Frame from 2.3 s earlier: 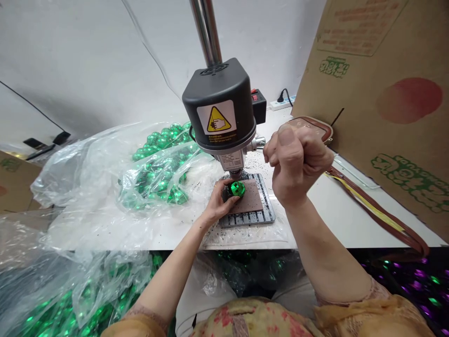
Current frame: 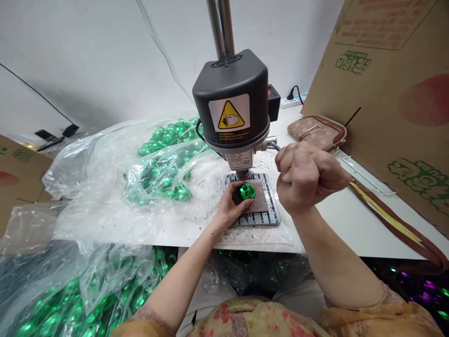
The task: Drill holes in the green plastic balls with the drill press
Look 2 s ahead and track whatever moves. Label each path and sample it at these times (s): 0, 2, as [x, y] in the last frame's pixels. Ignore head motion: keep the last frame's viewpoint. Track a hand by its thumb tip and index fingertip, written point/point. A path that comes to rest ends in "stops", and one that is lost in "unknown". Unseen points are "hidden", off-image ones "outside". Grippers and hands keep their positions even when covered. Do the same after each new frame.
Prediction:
drill press lever with red knob: [312, 170] [313, 150]
left hand: [254, 199]/[244, 183] [205, 246]/[193, 240]
right hand: [293, 151]/[303, 183] [300, 120]/[298, 159]

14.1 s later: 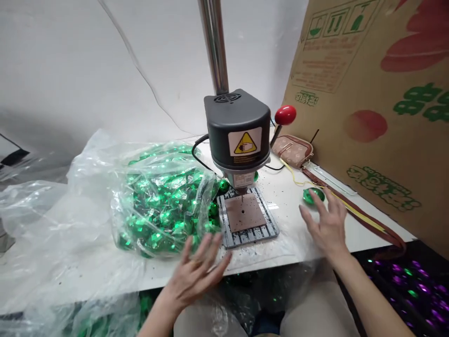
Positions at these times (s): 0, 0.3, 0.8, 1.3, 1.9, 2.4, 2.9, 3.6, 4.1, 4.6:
drill press lever with red knob: [285, 115] [285, 115] [285, 115] [282, 116] [279, 111] [281, 108] [288, 113] [289, 107] [290, 117] [290, 127]
shiny green plastic ball: [313, 196] [321, 188] [284, 289] [241, 226] [236, 223] [238, 209] [243, 207] [249, 209] stops
left hand: [207, 258]/[206, 245] [228, 245]/[230, 231] [268, 265]/[254, 241] [223, 209]/[229, 212] [236, 221]/[226, 205] [234, 208]/[227, 198] [239, 207]/[233, 195] [249, 214]/[240, 199] stops

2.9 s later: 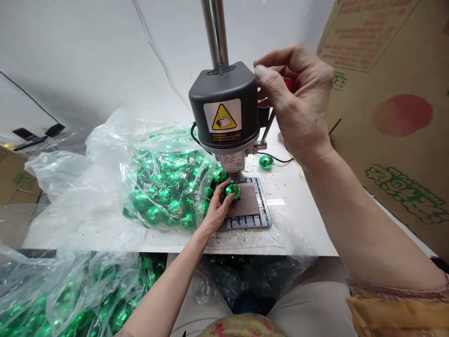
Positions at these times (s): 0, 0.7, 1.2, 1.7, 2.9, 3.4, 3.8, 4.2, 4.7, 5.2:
drill press lever with red knob: [286, 86] [287, 79] [284, 89] [281, 101] [298, 144] [298, 164] [298, 172] [294, 182] [299, 134] [297, 134]
left hand: [233, 192]/[230, 181] [243, 201]/[236, 186] [245, 201]/[237, 185] [245, 203]/[237, 186] [246, 202]/[237, 187] [246, 202]/[236, 187] [246, 202]/[237, 188] [246, 202]/[237, 188] [243, 203]/[233, 190] [250, 287]/[260, 270]
right hand: [255, 70]/[257, 67] [254, 60]/[256, 64] unknown

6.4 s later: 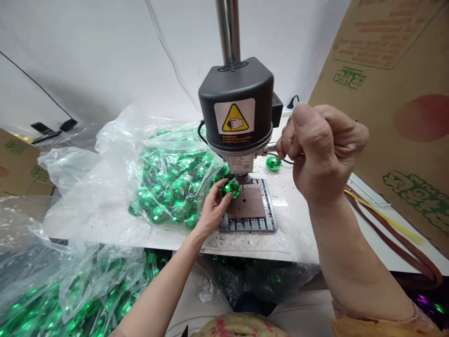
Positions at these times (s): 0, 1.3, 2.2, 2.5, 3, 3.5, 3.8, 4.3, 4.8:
drill press lever with red knob: [321, 140] [322, 137] [320, 152] [317, 168] [311, 178] [309, 186] [312, 177] [318, 143] [318, 147]
shiny green plastic ball: [232, 189] [241, 192] [245, 195] [245, 196] [245, 196] [245, 195] [246, 196] [257, 282] hidden
left hand: [232, 191]/[228, 180] [242, 194]/[237, 186] [250, 204]/[241, 188] [250, 204]/[241, 189] [250, 204]/[241, 189] [250, 204]/[241, 188] [250, 203]/[242, 188] [257, 295]/[264, 286] [222, 189]/[233, 182]
right hand: [294, 112]/[302, 155] [294, 109]/[304, 154] [294, 121]/[302, 168] [292, 142]/[303, 184] [284, 161]/[302, 193] [277, 174]/[305, 198] [284, 158]/[302, 191] [289, 115]/[306, 159] [294, 117]/[303, 162]

